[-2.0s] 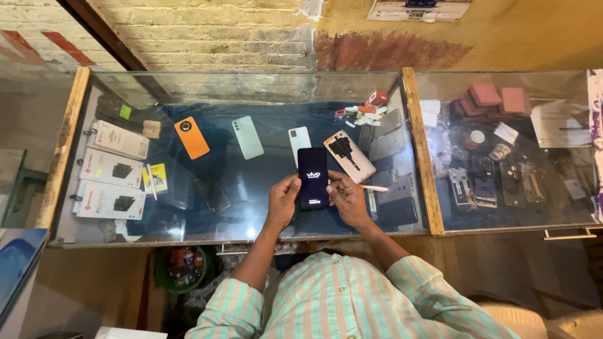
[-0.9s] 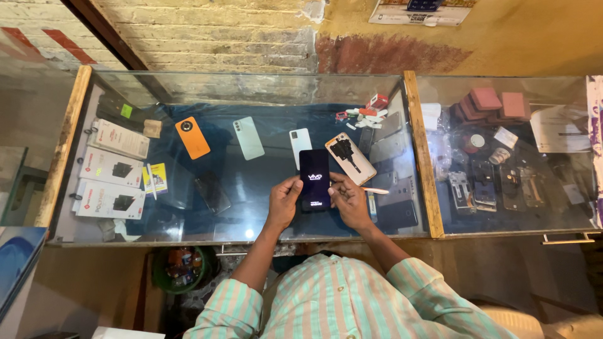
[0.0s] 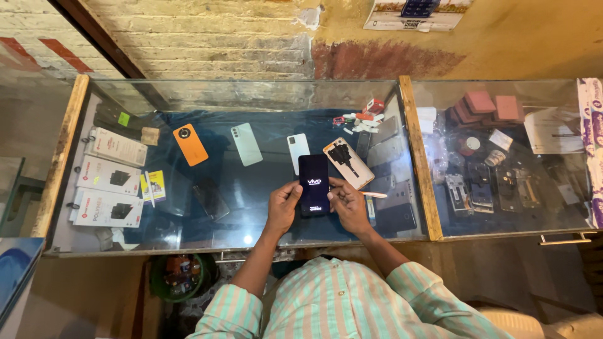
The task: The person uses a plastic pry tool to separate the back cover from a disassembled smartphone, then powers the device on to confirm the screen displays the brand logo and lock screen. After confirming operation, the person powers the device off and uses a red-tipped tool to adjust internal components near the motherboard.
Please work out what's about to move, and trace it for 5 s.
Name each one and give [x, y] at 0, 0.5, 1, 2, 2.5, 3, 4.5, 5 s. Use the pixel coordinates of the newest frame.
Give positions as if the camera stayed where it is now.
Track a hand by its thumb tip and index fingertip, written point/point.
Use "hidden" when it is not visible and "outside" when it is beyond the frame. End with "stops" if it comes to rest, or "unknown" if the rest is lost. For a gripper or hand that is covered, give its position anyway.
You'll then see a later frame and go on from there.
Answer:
right hand: [329, 192]/[326, 179] [329, 191]/[327, 177] [328, 192]/[325, 177] [327, 191]/[325, 177] [326, 191]/[323, 176] [326, 191]/[324, 176] [328, 187]/[330, 151] [331, 175]/[328, 161]

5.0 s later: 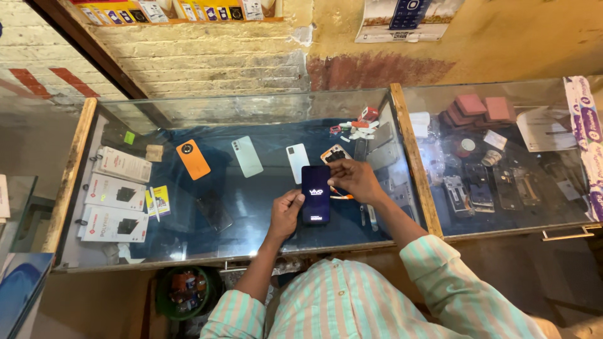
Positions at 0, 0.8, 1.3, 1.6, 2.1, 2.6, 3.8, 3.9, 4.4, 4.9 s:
right hand: [330, 182]/[326, 168] [332, 196]/[327, 185] [331, 192]/[329, 197] [329, 193]/[321, 188] [329, 193]/[319, 185] [325, 190]/[315, 182] [317, 191]/[306, 180] [316, 191]/[305, 180] [318, 189]/[305, 182] [321, 187]/[309, 182]

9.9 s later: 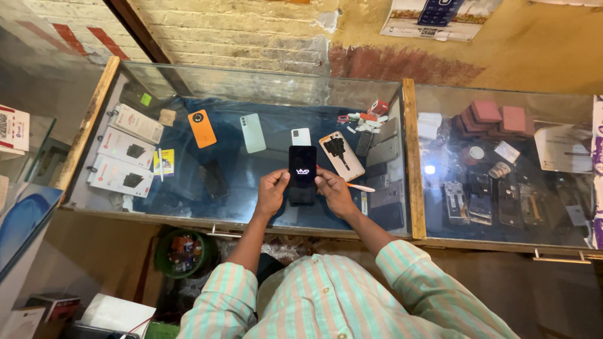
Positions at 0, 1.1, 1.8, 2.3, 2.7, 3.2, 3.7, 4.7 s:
left hand: [292, 166]/[300, 163] [295, 168]/[301, 167] [306, 152]/[303, 143] [315, 155]/[300, 149] [300, 142]/[297, 147] [313, 150]/[298, 152] [311, 173]/[306, 152] [318, 195]/[302, 141]

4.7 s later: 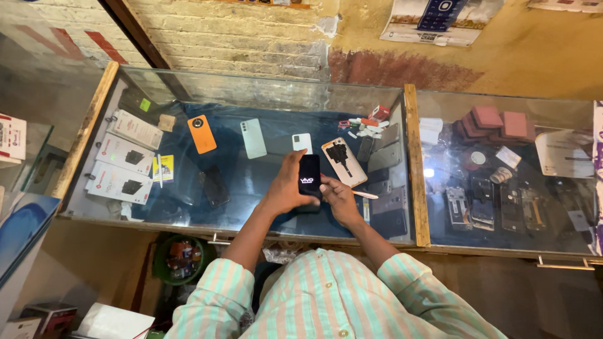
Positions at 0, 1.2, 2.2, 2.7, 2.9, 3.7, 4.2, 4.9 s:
left hand: [319, 202]/[304, 147] [289, 151]/[289, 156] [297, 177]/[306, 172] stops

